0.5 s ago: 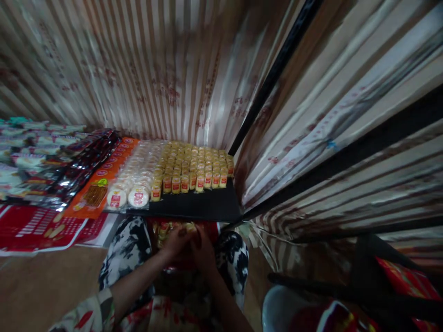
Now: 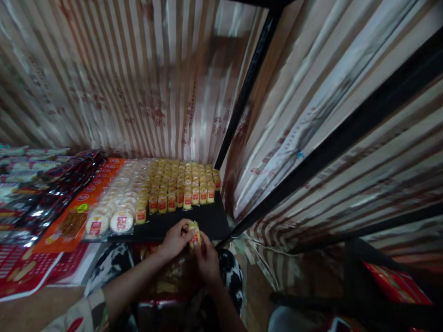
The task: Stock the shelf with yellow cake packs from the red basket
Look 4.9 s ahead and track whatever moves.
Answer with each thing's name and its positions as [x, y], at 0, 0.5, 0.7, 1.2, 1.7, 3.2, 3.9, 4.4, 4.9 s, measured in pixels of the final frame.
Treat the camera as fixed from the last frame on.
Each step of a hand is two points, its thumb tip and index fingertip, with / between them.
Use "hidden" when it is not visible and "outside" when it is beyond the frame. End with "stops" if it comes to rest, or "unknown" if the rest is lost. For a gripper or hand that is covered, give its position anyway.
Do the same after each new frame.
yellow cake pack: [195, 234] [209, 189] [218, 182] [220, 186] stops
left hand: [193, 232]/[193, 227] [207, 188]/[207, 183] [218, 183]/[218, 178] [222, 185]/[219, 182] [218, 184]/[219, 181] unknown
right hand: [197, 241]/[196, 231] [208, 205]/[211, 197] stops

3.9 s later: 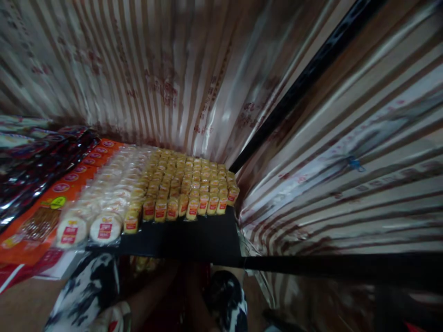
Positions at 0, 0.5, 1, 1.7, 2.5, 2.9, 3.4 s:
yellow cake pack: hidden hidden [179, 267] [199, 228] [233, 200] [233, 201] [232, 203]

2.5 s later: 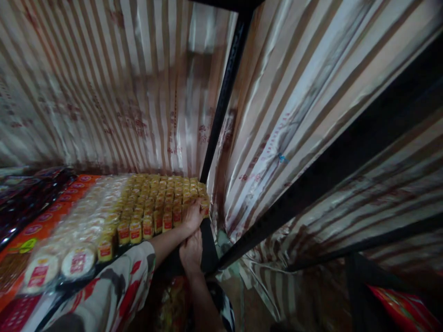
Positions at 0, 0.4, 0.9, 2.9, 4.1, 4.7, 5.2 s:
yellow cake pack: hidden hidden hidden hidden [154, 286] [193, 230] [205, 214]
left hand: [203, 209]/[205, 202] [201, 206]/[204, 205] [200, 208]/[204, 202] [130, 326]/[130, 322] [143, 297]/[148, 270] [187, 236]/[193, 217] [201, 218]/[208, 210]

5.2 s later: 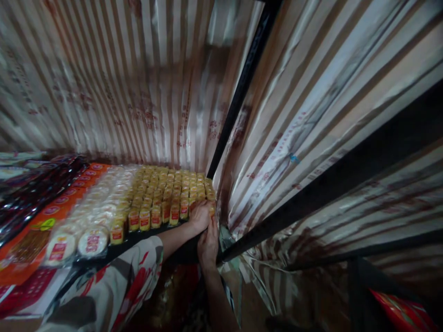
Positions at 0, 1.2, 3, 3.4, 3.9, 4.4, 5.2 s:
yellow cake pack: hidden hidden hidden hidden [165, 277] [181, 254] [199, 219]
left hand: [208, 212]/[215, 205] [203, 223]/[211, 216] [146, 304]/[147, 303] [146, 286]/[144, 291] [151, 283]/[153, 277] [168, 271]/[170, 266] [193, 226]/[195, 221]
right hand: [207, 233]/[210, 217] [205, 227]/[208, 214] [152, 306]/[148, 304] [149, 291]/[148, 288] [163, 284]/[171, 267] [172, 270]/[177, 256] [200, 237]/[202, 222]

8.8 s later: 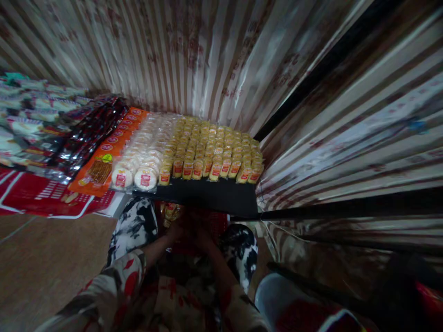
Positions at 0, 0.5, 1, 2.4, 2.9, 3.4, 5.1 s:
yellow cake pack: hidden [195, 221] [199, 225] [236, 198] [235, 177] stops
left hand: [184, 227]/[189, 228] [186, 222]/[187, 221] [187, 231]/[185, 227] [226, 207]/[225, 204] [225, 197]/[236, 189] [225, 196]/[231, 183] [223, 207]/[232, 203]
right hand: [190, 235]/[189, 232] [199, 230]/[199, 219] [206, 237]/[207, 221] [235, 204]/[235, 196] [237, 184]/[240, 179] [240, 187]/[238, 182] [246, 187]/[245, 180]

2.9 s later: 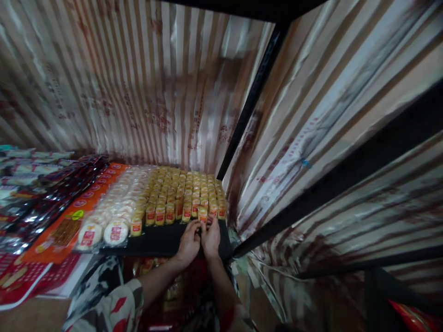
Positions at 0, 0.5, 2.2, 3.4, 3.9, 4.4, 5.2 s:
left hand: [195, 238]/[204, 227] [196, 236]/[201, 222] [193, 249]/[202, 243] unknown

